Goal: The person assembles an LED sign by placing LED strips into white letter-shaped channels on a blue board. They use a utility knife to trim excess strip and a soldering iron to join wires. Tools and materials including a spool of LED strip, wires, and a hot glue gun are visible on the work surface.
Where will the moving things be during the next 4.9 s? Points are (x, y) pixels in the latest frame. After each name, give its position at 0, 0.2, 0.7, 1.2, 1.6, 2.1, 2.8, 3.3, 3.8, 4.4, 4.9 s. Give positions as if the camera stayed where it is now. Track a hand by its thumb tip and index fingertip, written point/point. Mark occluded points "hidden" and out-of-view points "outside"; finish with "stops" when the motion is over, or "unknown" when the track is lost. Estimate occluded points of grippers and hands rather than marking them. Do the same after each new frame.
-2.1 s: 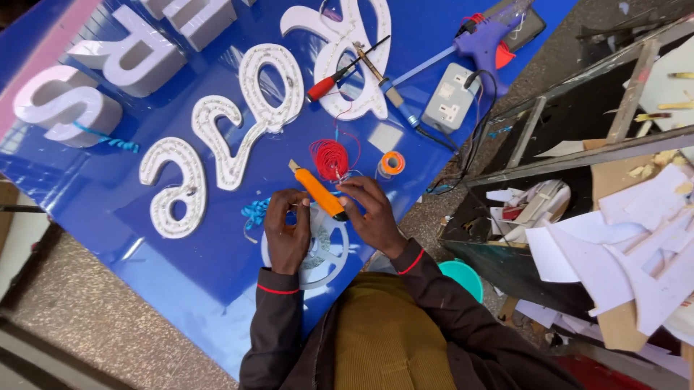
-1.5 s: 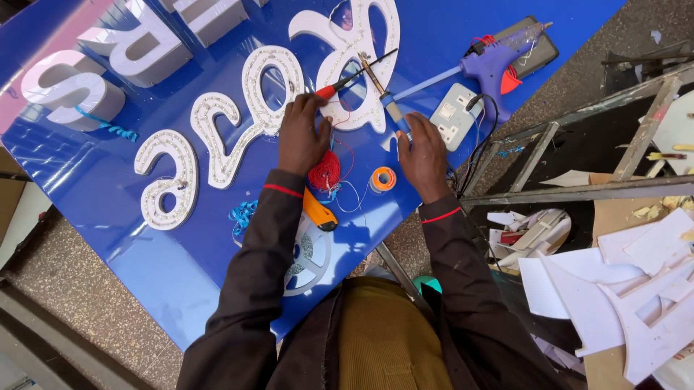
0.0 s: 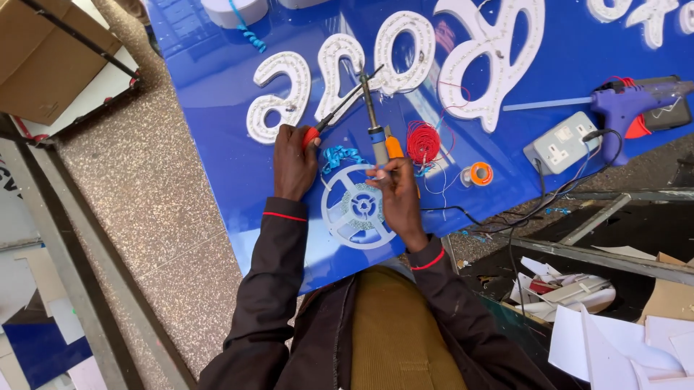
red-handled screwdriver: (327, 118) (319, 116) (314, 117) (313, 108) (313, 96) (317, 95) (318, 94) (318, 92) (336, 91) stops
blue and grey soldering iron: (377, 139) (392, 134) (387, 124) (372, 122) (377, 121) (368, 123) (383, 117) (376, 121) (412, 108) (471, 112) (502, 127)
curly blue backing tape: (339, 158) (339, 158) (339, 158) (339, 158) (339, 158) (339, 158) (339, 158) (339, 158) (390, 136) (379, 129) (358, 82)
left hand: (318, 137)/(311, 131) (310, 135)/(304, 130) (307, 135)/(300, 131) (298, 120)/(295, 113) (295, 108)/(298, 97) (300, 108)/(296, 96) (304, 105)/(296, 93) (304, 102)/(288, 87) (389, 156)/(386, 137) (365, 130)/(369, 127) (313, 67)/(312, 65)
right hand: (382, 170)/(385, 169) (394, 161)/(397, 160) (402, 147)/(402, 147) (393, 140)/(389, 142) (392, 143)/(392, 142) (386, 144)/(386, 141) (391, 144)/(395, 132) (390, 147)/(396, 133) (428, 134)/(424, 126) (468, 136)/(471, 130) (492, 153)/(498, 144)

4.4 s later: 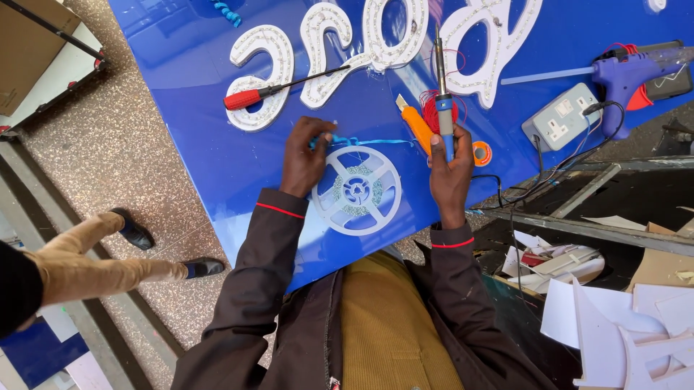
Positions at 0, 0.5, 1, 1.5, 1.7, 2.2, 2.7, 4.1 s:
blue and grey soldering iron: (444, 107) (478, 125) (434, 106) (485, 97) (524, 92) (504, 99) (408, 99) (515, 105)
curly blue backing tape: (338, 140) (292, 99) (381, 117) (426, 125) (466, 115) (466, 134) (380, 132) (447, 135)
left hand: (331, 132)/(335, 127) (261, 70)/(259, 69) (381, 91)/(382, 85) (391, 147)/(389, 129) (374, 133)/(378, 125) (364, 123)/(370, 122) (369, 126)/(372, 124) (349, 116)/(346, 120)
right hand: (440, 136)/(443, 129) (464, 155)/(471, 144) (403, 141)/(405, 123) (447, 126)/(452, 106) (482, 119)/(492, 105) (477, 127)/(488, 111) (386, 134)/(398, 121) (487, 134)/(493, 123)

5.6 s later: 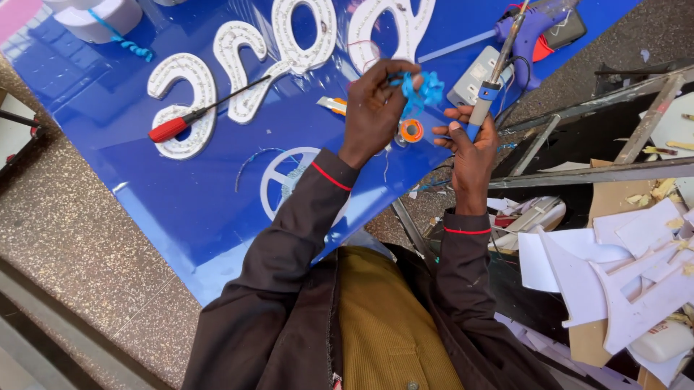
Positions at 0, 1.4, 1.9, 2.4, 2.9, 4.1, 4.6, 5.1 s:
orange utility knife: (338, 106) (338, 106) (371, 100) (336, 111) (178, 112) (130, 144) stops
blue and grey soldering iron: (486, 97) (473, 86) (435, 89) (422, 85) (347, 94) (336, 120) (360, 137) (359, 130)
white LED strip reel: (295, 186) (295, 186) (295, 186) (295, 186) (295, 186) (304, 185) (316, 151) (325, 167)
curly blue backing tape: (421, 90) (424, 110) stops
red wire coil: (359, 97) (359, 97) (367, 84) (352, 94) (161, 89) (111, 134) stops
left hand: (415, 85)/(418, 71) (382, 108)/(405, 94) (374, 122)/(376, 91) (355, 117)/(363, 103) (202, 118)/(194, 77) (298, 168)/(283, 150) (281, 154)/(278, 153) (289, 150)/(289, 146)
right hand: (454, 121)/(459, 111) (460, 113)/(463, 99) (427, 116)/(422, 101) (414, 113)/(406, 100) (344, 123)/(342, 109) (340, 145)/(335, 135) (361, 161)/(356, 151) (362, 154)/(357, 144)

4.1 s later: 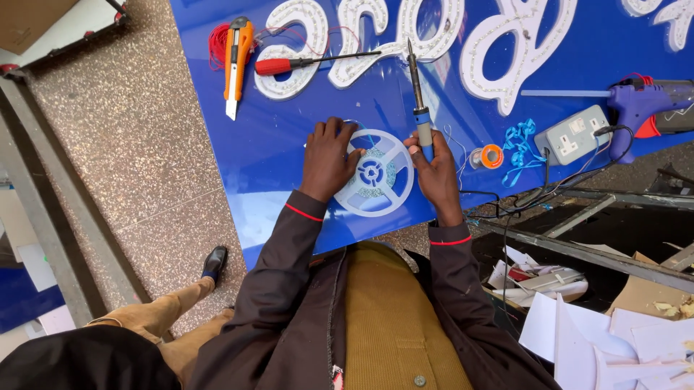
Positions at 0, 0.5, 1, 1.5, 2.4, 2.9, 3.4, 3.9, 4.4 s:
red-handled screwdriver: (301, 62) (301, 62) (301, 62) (301, 62) (345, 109) (341, 116) (341, 124) (340, 128) (347, 127)
blue and grey soldering iron: (423, 120) (442, 147) (443, 140) (466, 131) (383, 123) stops
white LED strip reel: (371, 172) (397, 144) (415, 164) (472, 130) (493, 139) stops
left hand: (362, 152)/(355, 129) (352, 132)/(348, 130) (366, 132)/(367, 128) (429, 129)/(416, 110) (323, 120)/(317, 117) (325, 125)/(318, 119) (327, 136)/(319, 132) stops
right hand: (415, 146)/(414, 134) (433, 170)/(430, 158) (436, 164)/(434, 152) (456, 155)/(454, 137) (392, 144)/(392, 127) (394, 142)/(394, 127) (391, 143)/(391, 127) (397, 138)/(394, 123) (395, 144)/(391, 125)

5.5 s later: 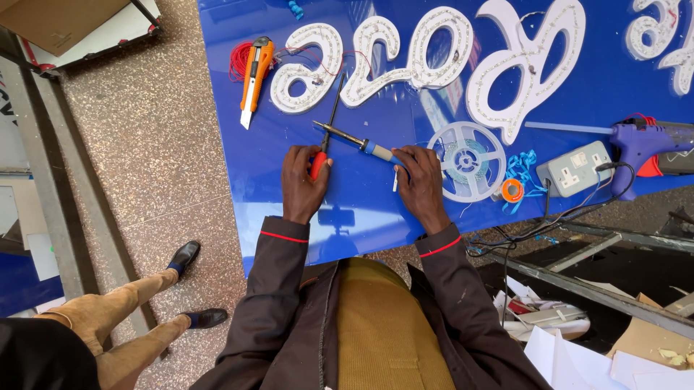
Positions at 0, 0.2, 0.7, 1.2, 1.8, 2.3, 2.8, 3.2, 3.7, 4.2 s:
red-handled screwdriver: (325, 143) (324, 143) (320, 160) (326, 157) (335, 144) (336, 143) (331, 155) stops
left hand: (331, 159)/(322, 151) (330, 159)/(320, 150) (323, 179)/(316, 168) (325, 174)/(319, 169) (335, 160)/(329, 155) (336, 158)/(328, 155) (334, 173)/(323, 163) (338, 164)/(323, 150) (327, 162)/(316, 151) (329, 170)/(317, 158)

